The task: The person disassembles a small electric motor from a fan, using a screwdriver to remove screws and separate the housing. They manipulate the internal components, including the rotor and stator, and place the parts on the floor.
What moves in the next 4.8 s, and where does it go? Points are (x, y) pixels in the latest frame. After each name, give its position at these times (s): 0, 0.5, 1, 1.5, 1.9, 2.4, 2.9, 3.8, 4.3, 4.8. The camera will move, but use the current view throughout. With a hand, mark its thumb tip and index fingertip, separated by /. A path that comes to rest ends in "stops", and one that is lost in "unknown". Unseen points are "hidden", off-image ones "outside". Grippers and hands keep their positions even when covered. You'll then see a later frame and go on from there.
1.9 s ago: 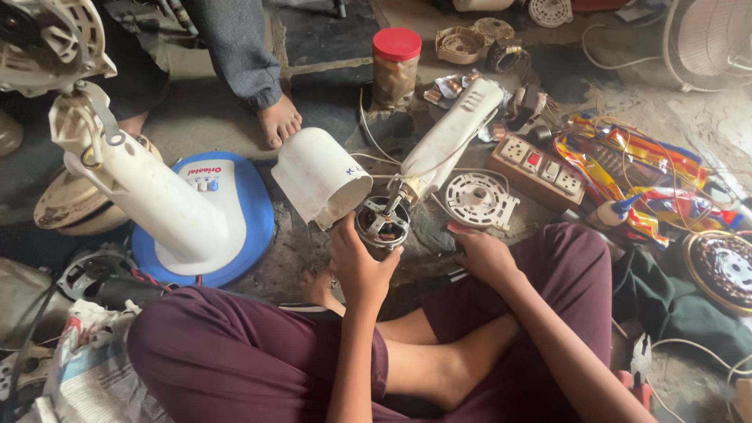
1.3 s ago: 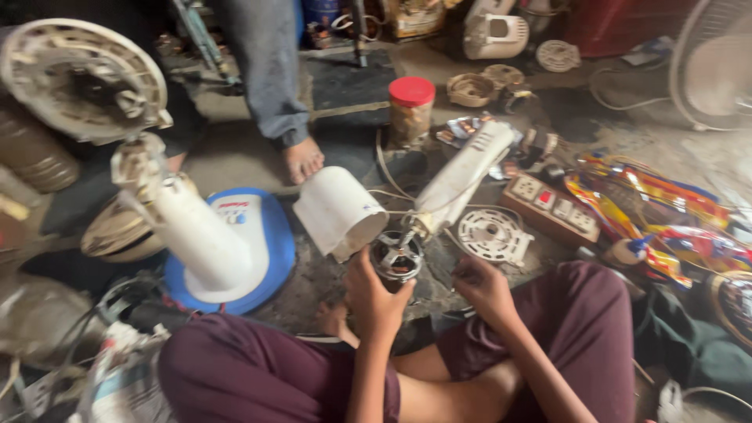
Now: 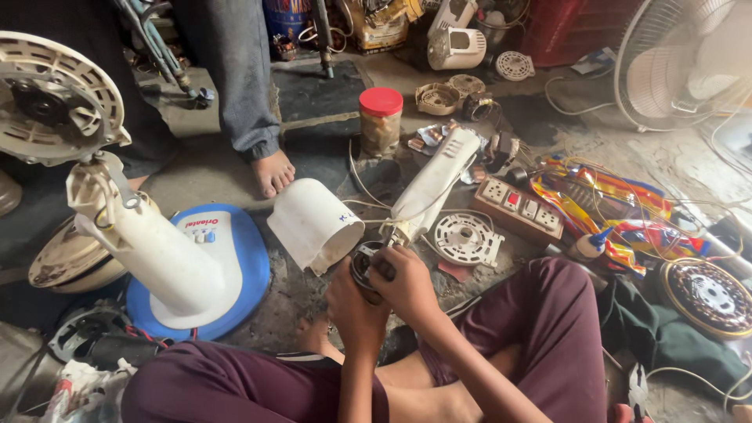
right hand: (372, 272)/(377, 260) (364, 270)/(376, 266) (376, 274)/(382, 270) (367, 264)/(368, 264) (365, 269)/(359, 260) (364, 257)/(379, 259) (384, 269)/(381, 255) (369, 261)/(363, 237) (365, 262)/(363, 239) (362, 260)/(363, 249)

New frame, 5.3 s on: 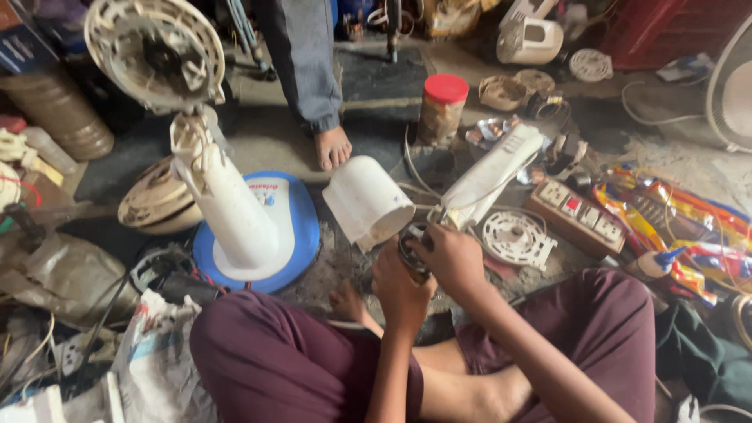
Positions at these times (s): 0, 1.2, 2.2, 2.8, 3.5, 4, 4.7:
round metal fan motor with shaft: (416, 249) (423, 262) (431, 252) (424, 250) stops
left hand: (429, 277)/(396, 239) (424, 257)/(411, 253) (427, 253)/(421, 249) (429, 257)/(415, 253) (423, 251)/(418, 243) stops
right hand: (410, 246)/(432, 247) (490, 287)/(493, 298) (445, 302)/(448, 291) (447, 233)/(443, 227) (427, 228)/(421, 222) (413, 226)/(405, 221) (416, 226)/(408, 217)

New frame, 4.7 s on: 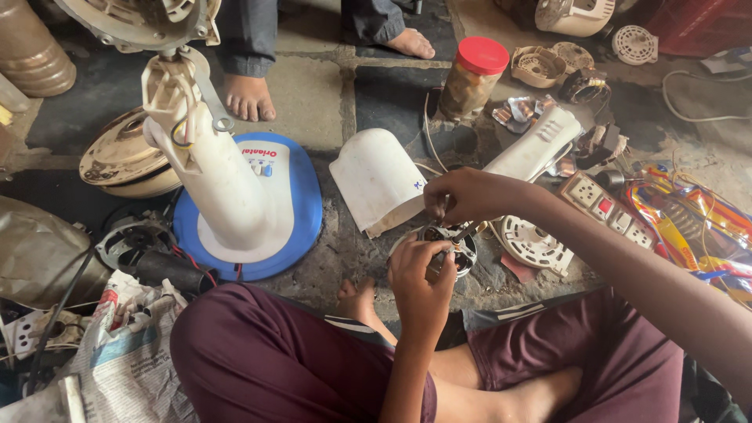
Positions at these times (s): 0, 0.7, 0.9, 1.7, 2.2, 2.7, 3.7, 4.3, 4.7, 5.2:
left hand: (452, 258)/(448, 247) (451, 257)/(448, 244) (451, 258)/(447, 245) (452, 258)/(448, 247) (426, 246)/(431, 244) (454, 237)/(438, 220) (453, 233)/(440, 219) (438, 224)/(441, 214) (455, 235)/(444, 227) (464, 251)/(453, 223)
right hand: (446, 224)/(437, 212) (444, 223)/(448, 214) (442, 224)/(449, 217) (442, 230)/(441, 218) (444, 227)/(448, 225) (481, 160)/(457, 194) (460, 229)/(482, 221) (459, 230)/(461, 217) (438, 275)/(469, 207) (451, 279)/(474, 208)

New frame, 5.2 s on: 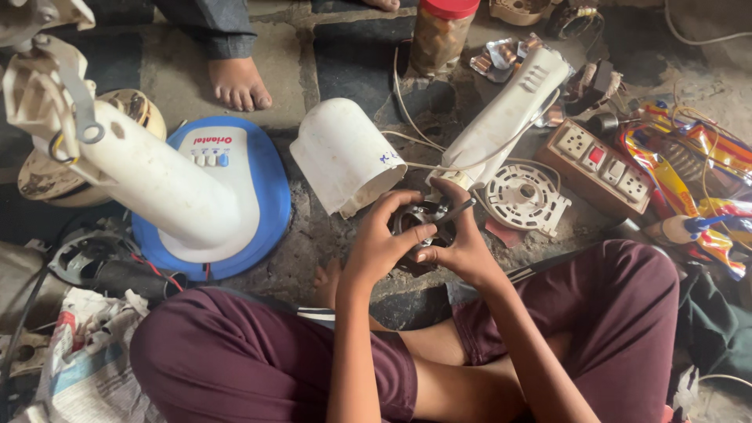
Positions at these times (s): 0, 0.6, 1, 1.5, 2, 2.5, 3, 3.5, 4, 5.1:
round metal fan motor with shaft: (422, 234) (420, 221) (409, 216) (416, 216) (411, 229) (397, 223) stops
yellow-handled screwdriver: hidden hidden hidden hidden (577, 207) (429, 159) (423, 164) (411, 171) (391, 175) (410, 171)
left hand: (434, 231)/(421, 200) (437, 245)/(409, 196) (437, 237)/(393, 194) (444, 238)/(395, 197) (446, 242)/(393, 200) (433, 237)/(380, 191) (434, 235)/(382, 193) (434, 237)/(377, 197) stops
right hand: (421, 263)/(443, 180) (514, 227)/(508, 205) (678, 373)/(679, 362) (656, 367)/(656, 344) (569, 215)/(623, 171) (428, 167)/(442, 124) (429, 166)/(440, 128) (415, 177)/(402, 141) (392, 183)/(376, 142) (411, 184)/(400, 135)

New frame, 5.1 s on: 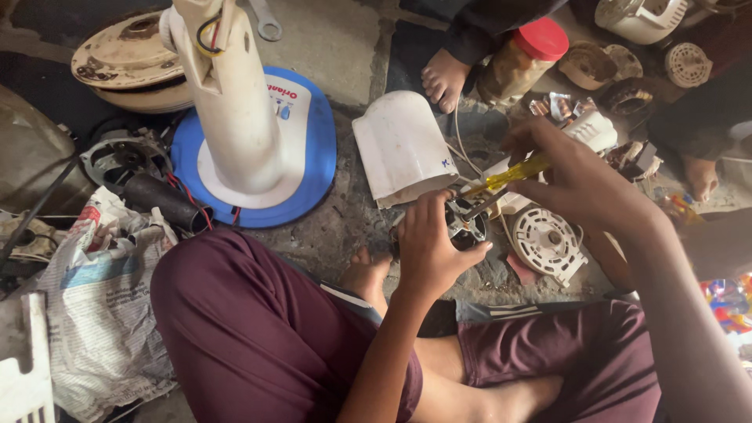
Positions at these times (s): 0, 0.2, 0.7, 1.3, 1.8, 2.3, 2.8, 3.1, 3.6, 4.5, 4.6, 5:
yellow-handled screwdriver: (503, 179) (500, 180) (501, 182) (549, 287) (547, 297) (523, 247) (520, 238) (522, 231) (517, 229) (488, 247) (484, 249) (508, 250)
left hand: (486, 246)/(449, 194) (485, 248)/(448, 195) (487, 247)/(449, 195) (486, 262)/(448, 189) (474, 259)/(419, 200) (481, 248)/(419, 200) (479, 248)/(420, 202) (480, 244)/(421, 202) (483, 248)/(422, 200) (470, 251)/(427, 203) (471, 249)/(427, 203) (467, 245)/(424, 202)
right hand: (499, 191)/(506, 143) (502, 183)/(512, 139) (494, 179)/(520, 138) (567, 291)/(565, 278) (584, 283)/(581, 281) (592, 238)/(561, 248) (573, 242)/(553, 233) (551, 242)/(560, 213) (537, 223)/(554, 205) (553, 223)/(532, 239) (560, 220)/(535, 244) (564, 233)/(546, 243)

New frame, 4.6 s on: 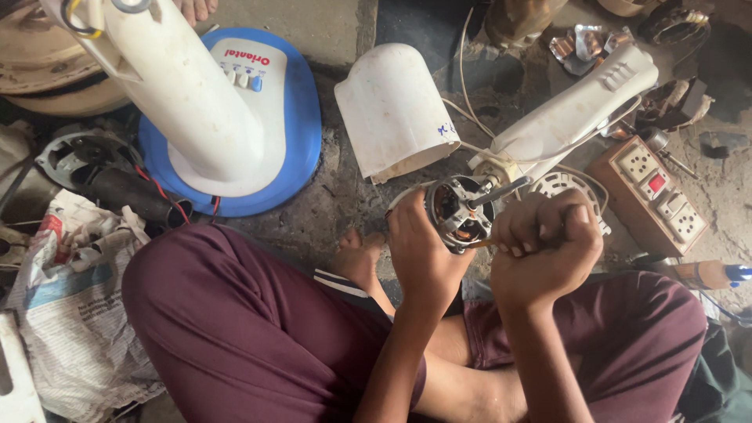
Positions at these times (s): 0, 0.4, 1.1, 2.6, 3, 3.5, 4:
yellow-handled screwdriver: (491, 241) (520, 240) (508, 220) (521, 217) (516, 206) (523, 224) (518, 235)
left hand: (478, 234)/(425, 186) (474, 230)/(422, 184) (477, 237)/(427, 186) (481, 236)/(420, 182) (495, 233)/(416, 176) (490, 240)/(422, 184) (490, 239)/(426, 185)
right hand: (585, 206)/(553, 234) (589, 219)/(567, 232) (540, 180)/(505, 230) (620, 185)/(567, 176) (574, 186)/(551, 174) (534, 214)/(535, 199) (525, 255)/(522, 218)

